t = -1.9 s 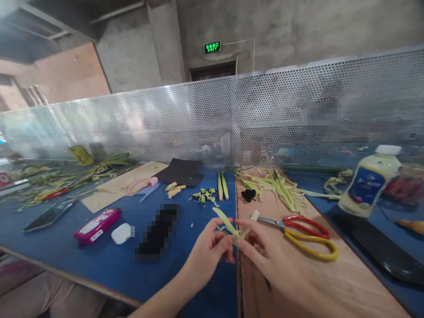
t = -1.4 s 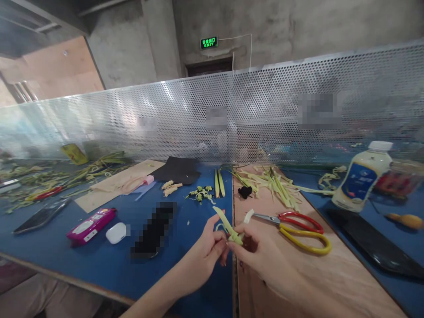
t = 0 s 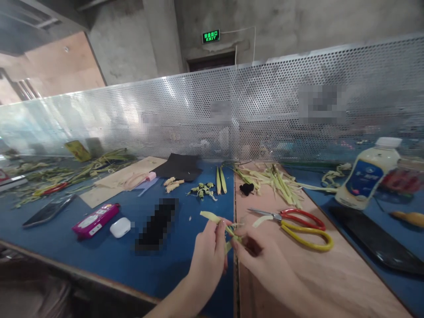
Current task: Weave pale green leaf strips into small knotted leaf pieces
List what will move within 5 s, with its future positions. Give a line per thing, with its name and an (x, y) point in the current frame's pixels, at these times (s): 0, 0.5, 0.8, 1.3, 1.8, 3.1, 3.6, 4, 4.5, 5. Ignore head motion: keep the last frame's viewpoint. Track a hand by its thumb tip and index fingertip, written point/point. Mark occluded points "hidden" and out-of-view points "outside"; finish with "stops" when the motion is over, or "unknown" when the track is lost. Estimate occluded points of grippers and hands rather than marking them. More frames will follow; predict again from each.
pale green knotted leaf piece: (231, 234) (229, 237) (232, 239) (232, 237) (230, 238) (230, 239) (231, 239) (232, 241) (233, 244) (233, 250)
left hand: (224, 221)/(230, 227) (216, 218)/(223, 228) (229, 228)/(228, 240) (229, 226)/(226, 241) (226, 230)/(227, 243) (222, 232)/(225, 246) (227, 231)/(227, 231) (230, 232)/(230, 241) (231, 237)/(228, 242) (239, 250)/(234, 249)
right hand: (234, 240)/(236, 249) (239, 235)/(235, 240) (239, 234)/(233, 238) (240, 229)/(236, 235) (232, 243)/(230, 237) (235, 244)/(232, 244) (237, 237)/(228, 236) (243, 240)/(230, 240) (240, 237)/(230, 237) (242, 244)/(227, 238)

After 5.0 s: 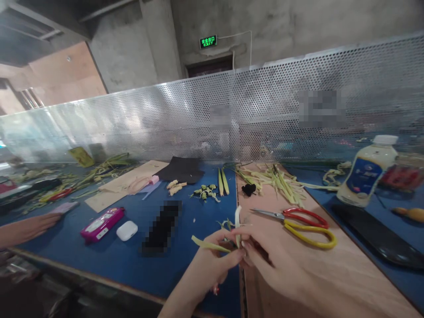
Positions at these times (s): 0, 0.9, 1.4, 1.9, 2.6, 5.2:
left hand: (245, 250)/(240, 249) (241, 243)/(242, 251) (249, 263)/(244, 253) (247, 266)/(243, 250) (228, 244)/(225, 256) (123, 223)/(122, 214)
right hand: (247, 243)/(233, 238) (239, 227)/(236, 234) (235, 242)/(240, 245) (237, 233)/(248, 246) (231, 251)/(234, 248) unknown

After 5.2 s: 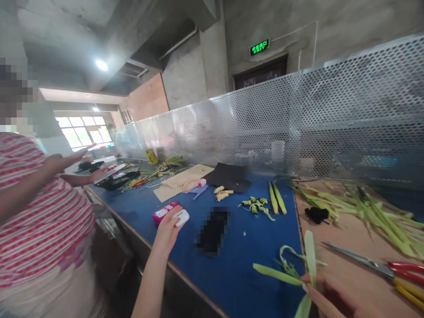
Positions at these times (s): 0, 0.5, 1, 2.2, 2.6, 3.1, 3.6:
pale green knotted leaf piece: hidden hidden (306, 284) (305, 286) (304, 283) (305, 284) (308, 302)
white earbud case: (180, 218) (184, 221) (191, 222) (198, 229) stops
left hand: (181, 216)/(180, 208) (185, 216)/(185, 209) (192, 222)/(193, 205) (303, 298)/(307, 303) (306, 294)/(303, 292) (303, 292)/(297, 276) (295, 283)/(294, 285)

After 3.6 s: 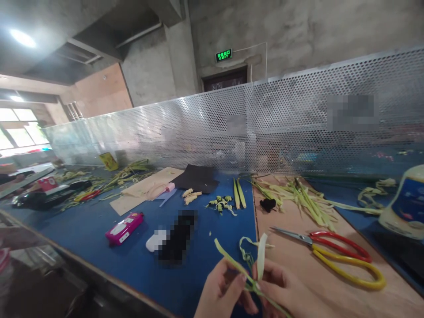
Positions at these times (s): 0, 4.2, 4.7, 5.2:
pale green knotted leaf piece: (255, 285) (251, 288) (251, 282) (251, 276)
right hand: (252, 278)/(252, 280) (254, 287)/(246, 281) unknown

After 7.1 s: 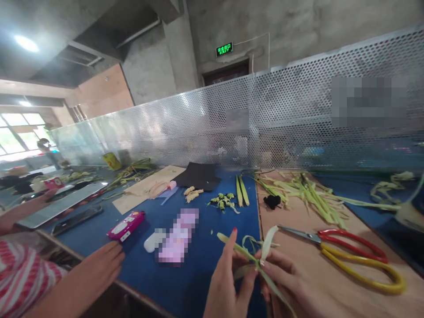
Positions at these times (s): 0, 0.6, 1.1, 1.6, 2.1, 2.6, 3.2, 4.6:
left hand: (248, 265)/(233, 234) (212, 250)/(208, 230) (224, 251)/(223, 263) (257, 272)/(255, 283) (258, 276)/(253, 266) (255, 256)/(258, 266) (249, 258)/(253, 273) (251, 261)/(253, 279)
right hand: (257, 262)/(256, 259) (253, 267)/(251, 264) (257, 259)/(256, 258) (256, 265)/(255, 266) (259, 251)/(250, 256) (260, 258)/(248, 264) (265, 263)/(257, 267) (260, 278)/(264, 284)

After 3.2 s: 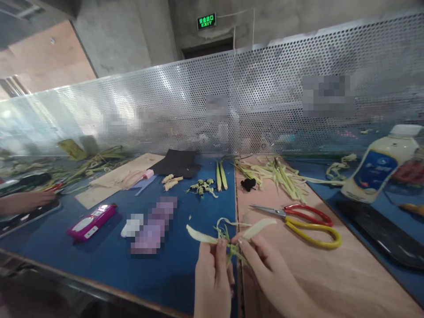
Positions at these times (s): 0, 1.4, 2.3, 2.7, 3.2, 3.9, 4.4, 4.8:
pale green knotted leaf piece: (231, 246) (231, 250) (236, 250) (236, 249) (235, 249) (240, 240) (224, 236) (223, 238)
left hand: (222, 239)/(226, 250) (224, 241)/(226, 256) (231, 248)/(231, 252) (231, 248)/(231, 254) (227, 245)/(225, 245) (243, 254)/(244, 256) (226, 245)/(228, 250) (230, 246)/(226, 250)
right hand: (237, 241)/(230, 245) (232, 255)/(235, 259) (243, 239)/(234, 246) (242, 238)/(233, 241) (243, 236)/(233, 240) (246, 227)/(238, 233) (238, 246)/(234, 252) (233, 245)/(228, 251)

